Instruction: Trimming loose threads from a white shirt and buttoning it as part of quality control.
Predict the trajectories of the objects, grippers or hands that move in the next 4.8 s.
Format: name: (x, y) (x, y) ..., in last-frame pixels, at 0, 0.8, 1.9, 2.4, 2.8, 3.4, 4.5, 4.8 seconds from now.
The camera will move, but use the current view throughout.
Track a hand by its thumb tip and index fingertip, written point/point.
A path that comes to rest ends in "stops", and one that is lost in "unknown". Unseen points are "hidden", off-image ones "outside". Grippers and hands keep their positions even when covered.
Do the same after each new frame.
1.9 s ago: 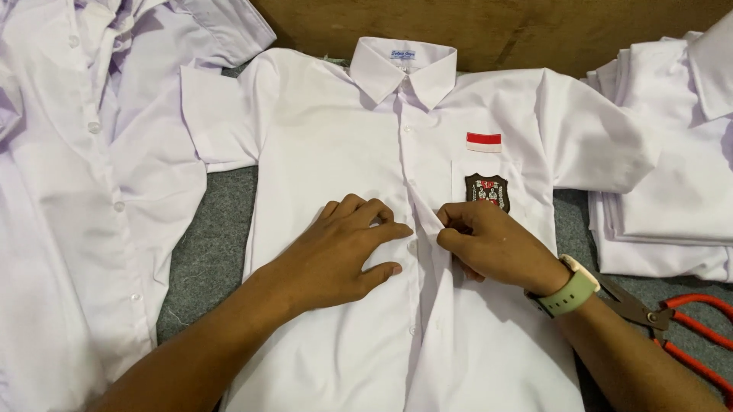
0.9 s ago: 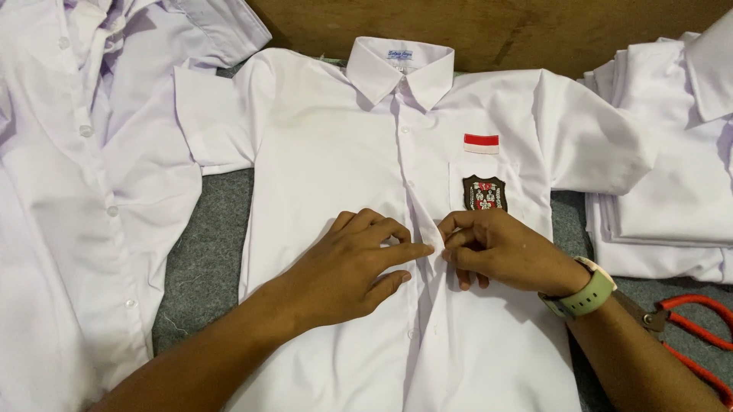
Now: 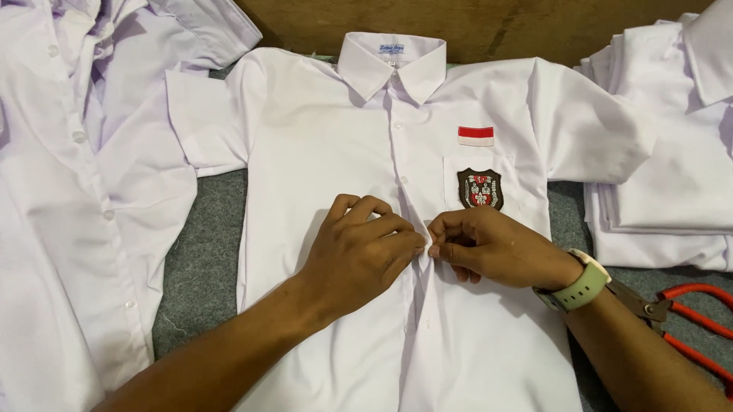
white shirt with flag patch and crest: (402, 223) (404, 221) (402, 220) (401, 222) (400, 225) (401, 227) (400, 211) (402, 207)
red-handled scissors: (651, 310) (651, 310) (651, 310) (651, 310) (648, 310) (647, 314) (513, 247) (512, 250)
left hand: (414, 244)/(415, 248) (416, 246)/(411, 249) (416, 249)/(413, 240) (412, 245)/(409, 247) (414, 243)/(417, 241) (438, 282)/(426, 238) (445, 276)/(426, 225) (448, 276)/(425, 221)
right hand: (427, 252)/(441, 266) (426, 251)/(432, 266) (432, 251)/(427, 263) (432, 250)/(434, 246) (646, 330)/(649, 297) (682, 357)/(674, 310) (550, 275)/(531, 226) (546, 273)/(531, 233)

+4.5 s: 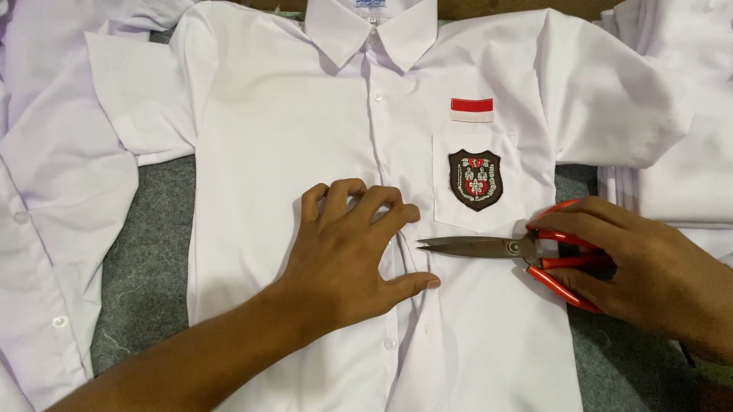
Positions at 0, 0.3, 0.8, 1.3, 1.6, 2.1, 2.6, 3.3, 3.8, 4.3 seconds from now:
red-handled scissors: (514, 247) (513, 248) (509, 247) (510, 250) (511, 250) (511, 246) (532, 247) (523, 252) (524, 255) (518, 256)
left hand: (434, 284)/(412, 222) (438, 284)/(411, 220) (433, 277)/(411, 221) (423, 268)/(412, 223) (423, 268)/(412, 223) (422, 271)/(412, 225) (412, 240)/(413, 237) (406, 235)/(406, 241) stops
right hand: (555, 276)/(536, 220) (550, 274)/(535, 227) (555, 271)/(532, 229) (561, 273)/(538, 234) (554, 271)/(533, 227) (550, 269)/(535, 224) (565, 268)/(556, 223) (547, 278)/(535, 230) (546, 279)/(534, 234) (539, 277)/(529, 237)

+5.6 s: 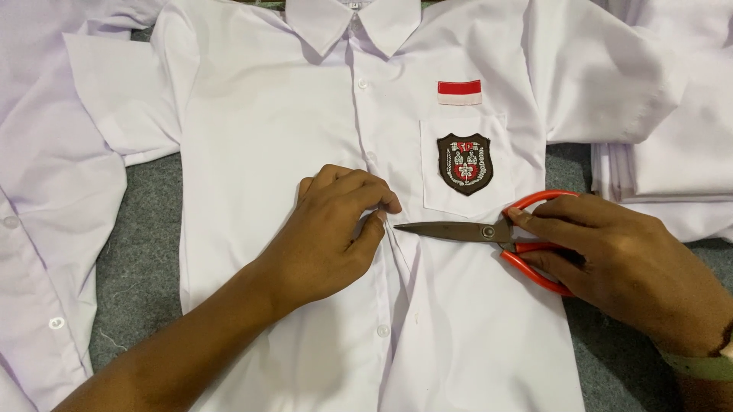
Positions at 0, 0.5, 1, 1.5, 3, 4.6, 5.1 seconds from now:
white shirt with flag patch and crest: (372, 198) (369, 202) (361, 212) (359, 223) (351, 246) (363, 216) (371, 205)
red-handled scissors: (489, 232) (543, 187) (598, 152) (556, 161) (647, 286) stops
left hand: (371, 219)/(396, 218) (394, 237)/(401, 220) (403, 302)/(409, 247) (410, 361)/(431, 333) (367, 269)/(344, 223) outside unknown
right hand: (529, 252)/(508, 215) (568, 222)/(571, 175) (595, 190)/(614, 139) (567, 196)/(576, 153) (388, 215)/(363, 209) (330, 193)/(376, 193) (333, 194)/(365, 187)

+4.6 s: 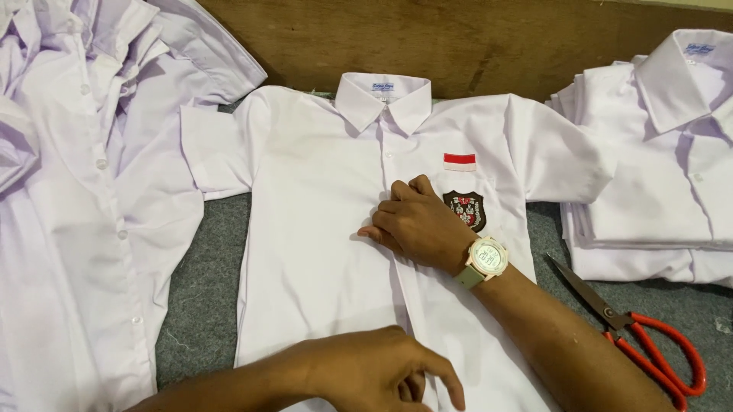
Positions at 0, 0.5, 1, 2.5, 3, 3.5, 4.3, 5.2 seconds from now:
right hand: (361, 231)/(396, 233) (362, 232)/(386, 229) (373, 215)/(388, 217) (406, 263)/(418, 271) (404, 266)/(402, 269) (406, 268)/(404, 263) (405, 265)/(404, 262) (399, 268)/(397, 261)

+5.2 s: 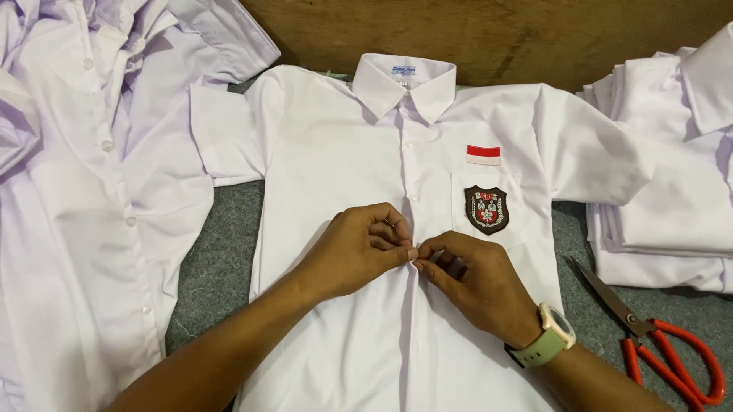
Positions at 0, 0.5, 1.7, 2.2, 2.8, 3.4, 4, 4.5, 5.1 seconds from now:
left hand: (417, 252)/(406, 245) (409, 252)/(400, 234) (403, 263)/(408, 208) (401, 260)/(404, 211) (399, 257)/(403, 209) (403, 256)/(409, 206) (402, 269)/(422, 214) (414, 267)/(426, 222) (415, 286)/(436, 219)

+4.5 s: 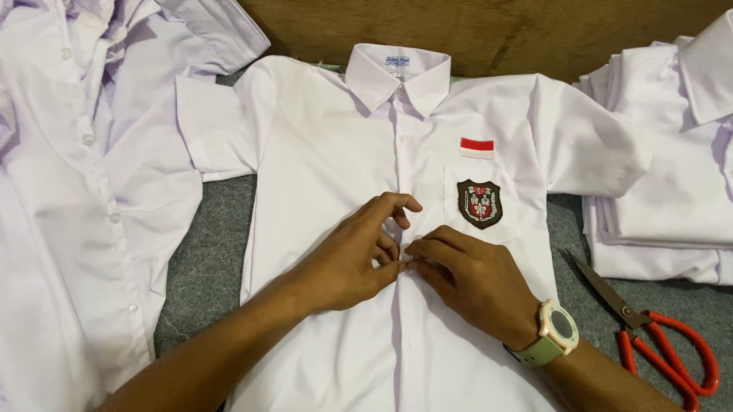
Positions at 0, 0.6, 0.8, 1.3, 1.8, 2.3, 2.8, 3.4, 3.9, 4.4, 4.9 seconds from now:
left hand: (409, 262)/(420, 216) (409, 281)/(431, 213) (409, 289)/(431, 198) (404, 244)/(401, 262) (399, 250)/(398, 262) (395, 260)/(398, 251) (412, 256)/(399, 251) (390, 254)/(398, 256) (391, 253)/(397, 263) (395, 260)/(394, 273) (395, 261)/(396, 269)

